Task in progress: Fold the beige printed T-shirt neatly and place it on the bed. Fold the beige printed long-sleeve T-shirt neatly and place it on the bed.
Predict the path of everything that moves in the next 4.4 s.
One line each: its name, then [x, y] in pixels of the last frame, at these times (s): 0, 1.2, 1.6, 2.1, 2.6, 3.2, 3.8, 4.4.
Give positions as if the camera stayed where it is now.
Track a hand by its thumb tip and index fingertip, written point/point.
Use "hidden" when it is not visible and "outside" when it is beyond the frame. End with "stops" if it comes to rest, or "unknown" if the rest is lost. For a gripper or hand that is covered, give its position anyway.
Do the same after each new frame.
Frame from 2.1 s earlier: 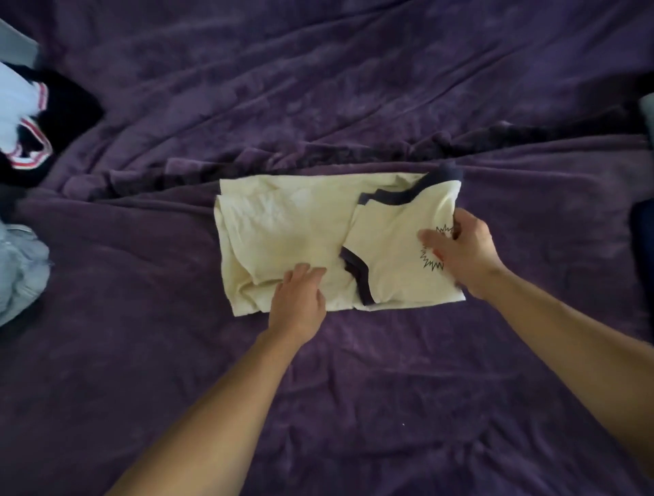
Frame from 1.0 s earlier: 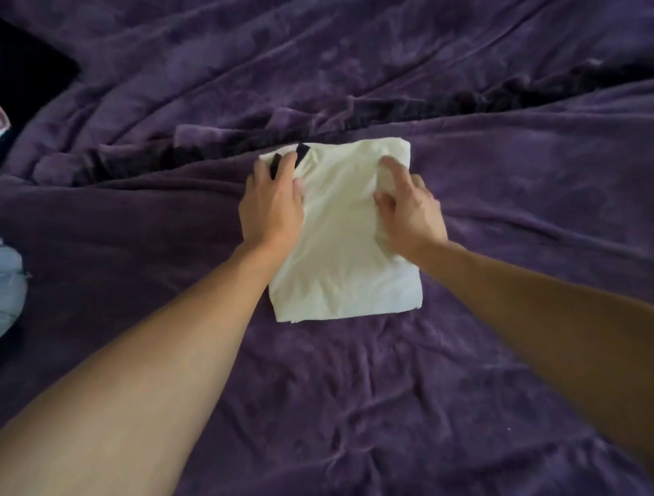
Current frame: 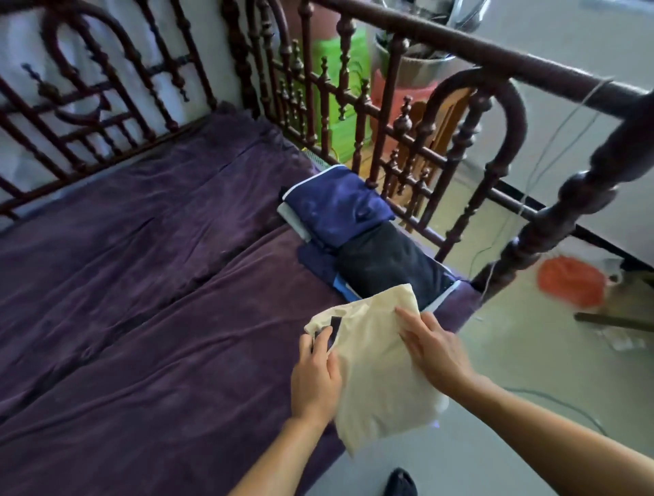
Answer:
cream T-shirt with dark trim: [376, 368] [396, 271] [397, 265] stops
left hand: [332, 350]/[329, 325] [378, 269]/[370, 250] [385, 339]/[377, 340] outside outside unknown
right hand: [401, 331]/[396, 308] [399, 264]/[399, 243] [426, 294]/[424, 292] [330, 414]/[325, 401] outside outside outside outside

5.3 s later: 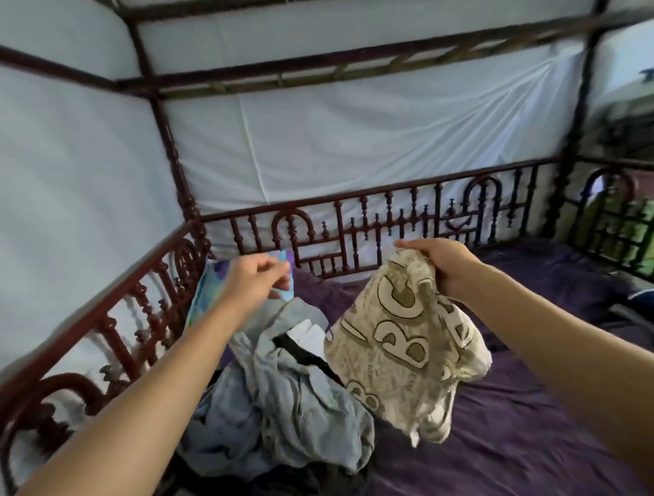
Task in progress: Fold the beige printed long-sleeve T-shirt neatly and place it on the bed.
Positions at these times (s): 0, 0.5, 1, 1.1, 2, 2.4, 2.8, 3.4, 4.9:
beige letter-print collared shirt: [409, 343] [415, 319] [307, 307] [310, 306] [371, 349] [392, 351] [358, 339] [337, 347] [461, 342]
left hand: [284, 262]/[288, 273] [364, 267]/[367, 282] [304, 191]/[317, 200] [290, 167]/[297, 177] [330, 271]/[322, 287] [387, 314]/[375, 318] [340, 258]/[335, 270] [328, 222]/[325, 241] [416, 234]/[418, 236]
right hand: [394, 248]/[393, 253] [422, 176]/[418, 176] [390, 397]/[384, 351] [354, 426]/[353, 355] [358, 224]/[366, 236] [413, 230]/[408, 223] [416, 207]/[432, 224] [404, 314]/[389, 302] [551, 331]/[546, 351]

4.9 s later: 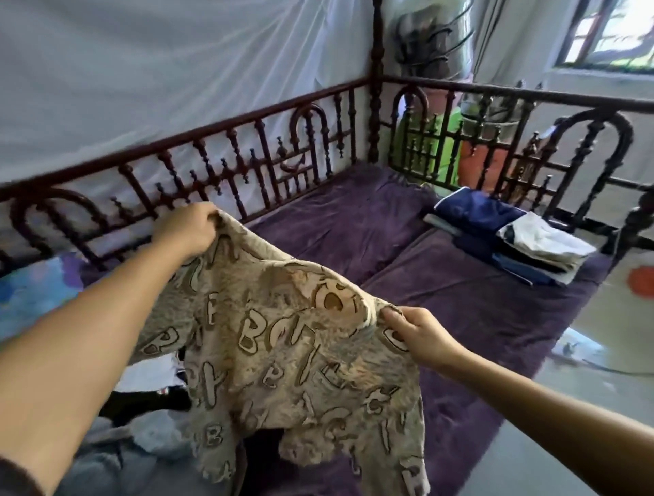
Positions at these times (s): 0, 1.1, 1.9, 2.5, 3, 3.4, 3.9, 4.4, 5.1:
beige letter-print collared shirt: [291, 358] [444, 302] [413, 296] [409, 302] [418, 313] [425, 318] [425, 319] [428, 318] [428, 301]
left hand: [207, 217]/[214, 218] [400, 255]/[398, 257] [330, 305]/[330, 308] [383, 341]/[380, 339] [399, 372]/[400, 383] [405, 426]/[404, 435] [485, 394]/[473, 386] [468, 401]/[452, 389] [433, 399]/[425, 390]
right hand: [380, 309]/[379, 335] [495, 275]/[499, 278] [392, 238]/[395, 237] [428, 280]/[426, 271] [493, 335]/[504, 343] [520, 334]/[526, 346] [512, 352]/[514, 352] [520, 310]/[516, 311] [485, 271]/[490, 281]

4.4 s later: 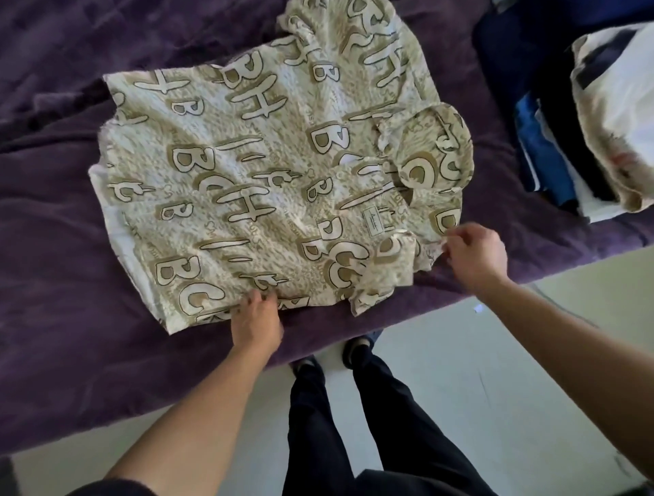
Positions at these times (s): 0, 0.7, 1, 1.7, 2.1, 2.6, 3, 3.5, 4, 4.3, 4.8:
beige letter-print collared shirt: [286, 179] [276, 152] [258, 124] [263, 93] [284, 119] [280, 108] [209, 101] [206, 107] [213, 118] [209, 127] [209, 139]
left hand: [274, 317]/[270, 290] [190, 312]/[197, 291] [123, 237]/[126, 236] [133, 113]/[128, 88] [202, 150]/[189, 112] [261, 161]/[264, 138] [177, 174]/[167, 163] [220, 152]/[220, 129] [240, 160]/[237, 142] [217, 157]/[218, 146] [251, 140]/[246, 110]
right hand: [451, 239]/[444, 236] [442, 137]/[435, 164] [427, 46]/[414, 54] outside [384, 96]/[393, 64] [405, 85]/[421, 80] [234, 64]/[220, 32] [290, 37]/[302, 43] outside [290, 141]/[258, 121] [293, 103]/[315, 99]

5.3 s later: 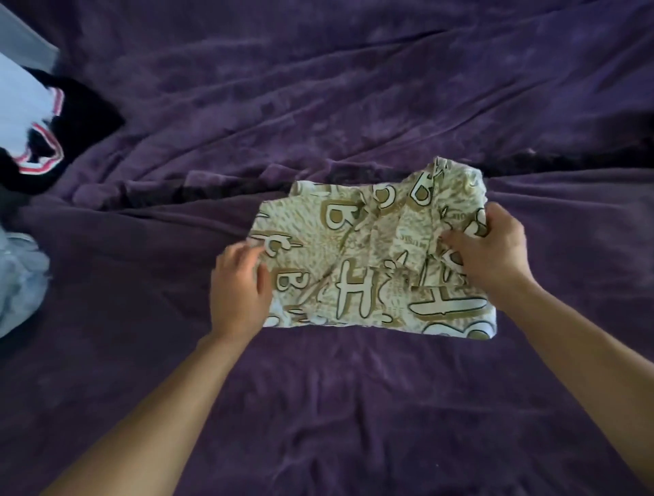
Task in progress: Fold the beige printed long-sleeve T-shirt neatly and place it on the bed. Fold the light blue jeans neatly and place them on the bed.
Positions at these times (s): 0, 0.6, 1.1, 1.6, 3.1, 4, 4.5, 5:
beige letter-print collared shirt: [373, 256] [249, 261] [273, 255] [435, 384] outside outside hidden hidden
left hand: [262, 267]/[263, 252] [159, 270]/[156, 256] [259, 265]/[252, 233] [368, 369]/[368, 320] outside outside outside unknown
right hand: [444, 232]/[459, 224] [296, 250]/[290, 220] [303, 255]/[324, 228] [441, 363]/[462, 326] outside outside outside outside

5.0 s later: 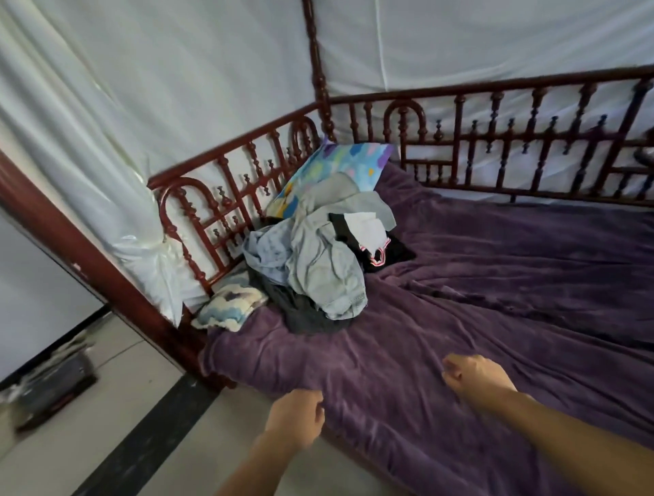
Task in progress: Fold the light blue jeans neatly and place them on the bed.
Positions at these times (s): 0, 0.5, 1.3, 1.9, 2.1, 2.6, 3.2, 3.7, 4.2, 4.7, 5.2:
light grey-blue jeans: [325, 261] [325, 261] [322, 258] [294, 230] [280, 221] [246, 235] [240, 178] [257, 181] [216, 63] [244, 119] [364, 224]
left hand: [323, 405]/[321, 401] [283, 319]/[283, 321] [308, 297]/[315, 283] [273, 220]/[276, 222] [255, 179]/[260, 184] [218, 196]/[222, 203] [245, 210]/[250, 209] [205, 136]/[211, 132] outside outside [386, 94]/[391, 80]
right hand: [443, 372]/[444, 370] [365, 312]/[368, 310] [348, 284]/[347, 287] [326, 218]/[334, 215] [291, 183]/[299, 174] [245, 165]/[247, 167] [235, 83]/[239, 80] [304, 102]/[307, 112] outside [205, 9]/[225, 17] [458, 231]/[473, 225]

